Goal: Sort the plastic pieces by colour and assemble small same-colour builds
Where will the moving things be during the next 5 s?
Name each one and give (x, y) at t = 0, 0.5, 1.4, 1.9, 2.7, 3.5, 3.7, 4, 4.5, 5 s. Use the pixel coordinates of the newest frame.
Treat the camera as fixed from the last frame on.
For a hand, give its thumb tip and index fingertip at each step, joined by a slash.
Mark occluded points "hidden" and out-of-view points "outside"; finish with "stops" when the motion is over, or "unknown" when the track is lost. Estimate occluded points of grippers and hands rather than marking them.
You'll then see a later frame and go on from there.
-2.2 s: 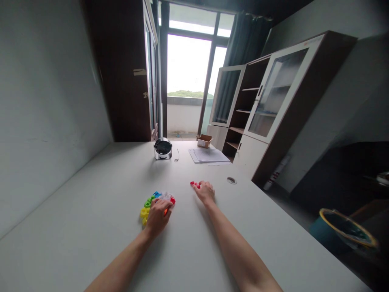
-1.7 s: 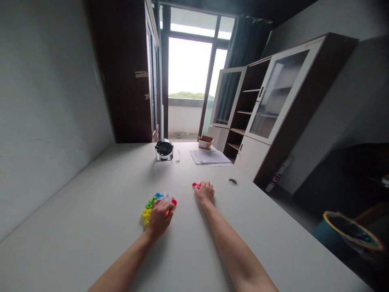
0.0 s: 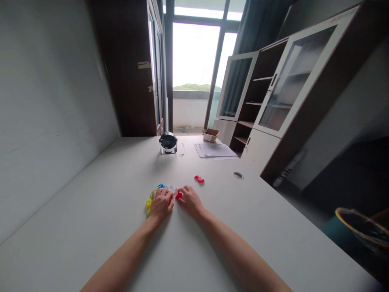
right hand: (179, 198)/(177, 193) (176, 200)/(177, 199) (178, 198)/(176, 195) (180, 201)/(176, 198) (183, 201)/(177, 197) (177, 196)/(180, 200) (177, 195)/(180, 201) (178, 195)/(178, 200) (178, 196)/(177, 194) (178, 197)/(177, 198)

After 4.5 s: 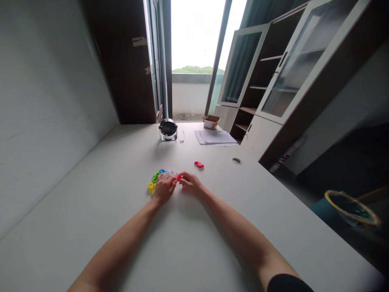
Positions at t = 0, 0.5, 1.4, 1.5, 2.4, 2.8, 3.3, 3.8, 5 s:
red plastic piece: (179, 178) (178, 179) (178, 178) (178, 178) (177, 180) (196, 165) hidden hidden hidden
right hand: (180, 180)/(178, 178) (179, 180)/(178, 181) (179, 180)/(181, 183) (179, 179)/(181, 183) (181, 182)/(179, 180) (199, 169)/(199, 169) (199, 169)/(200, 171) (198, 170)/(197, 170) (193, 173)/(194, 164)

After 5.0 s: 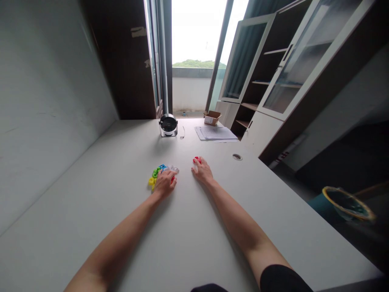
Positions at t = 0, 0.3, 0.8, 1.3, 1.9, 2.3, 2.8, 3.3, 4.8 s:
right hand: (193, 168)/(194, 160) (193, 168)/(195, 160) (194, 167)/(195, 160) (194, 167)/(194, 162) (194, 167)/(194, 163) (193, 168)/(193, 162) (197, 163)/(199, 155) (195, 161)/(196, 156) (204, 162)/(204, 160)

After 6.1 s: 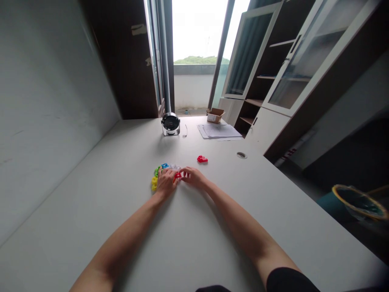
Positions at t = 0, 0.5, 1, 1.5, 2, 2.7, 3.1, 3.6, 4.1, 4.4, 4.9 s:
right hand: (181, 179)/(179, 174) (182, 176)/(182, 177) (183, 175)/(183, 176) (185, 171)/(185, 176) (183, 177)/(180, 173) (183, 174)/(181, 171) (184, 171)/(181, 168) (183, 170)/(181, 169) (183, 174)/(180, 170) stops

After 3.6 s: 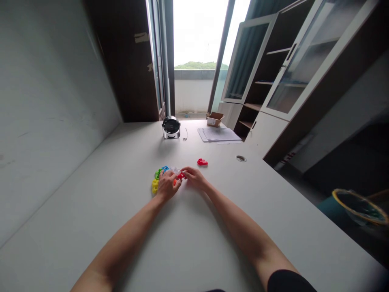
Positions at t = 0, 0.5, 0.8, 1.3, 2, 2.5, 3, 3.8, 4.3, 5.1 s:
red plastic piece: (181, 175) (181, 175) (180, 174) (181, 174) (181, 175) (181, 174) (181, 175) (180, 176) (180, 176) (200, 162)
right hand: (184, 173)/(181, 172) (183, 176)/(180, 173) (182, 176)/(182, 176) (183, 176)/(185, 178) (183, 177)/(182, 176) (183, 176)/(181, 174) (183, 177)/(181, 174) (183, 178)/(182, 178) (182, 177)/(182, 177) (209, 161)/(207, 159)

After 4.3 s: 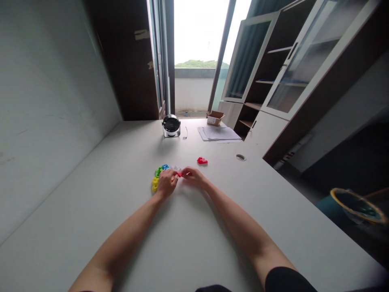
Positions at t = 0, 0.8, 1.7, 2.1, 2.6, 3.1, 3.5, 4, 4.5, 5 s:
red plastic piece: (180, 174) (199, 161) hidden hidden hidden hidden hidden hidden hidden hidden
right hand: (182, 176)/(182, 176) (209, 159)/(206, 158) (205, 161)/(203, 159) (205, 161)/(202, 158) (204, 162)/(201, 158) (201, 163)/(200, 158) (198, 165)/(197, 162) (199, 166)/(196, 163) (199, 167)/(196, 164) (201, 163)/(199, 162)

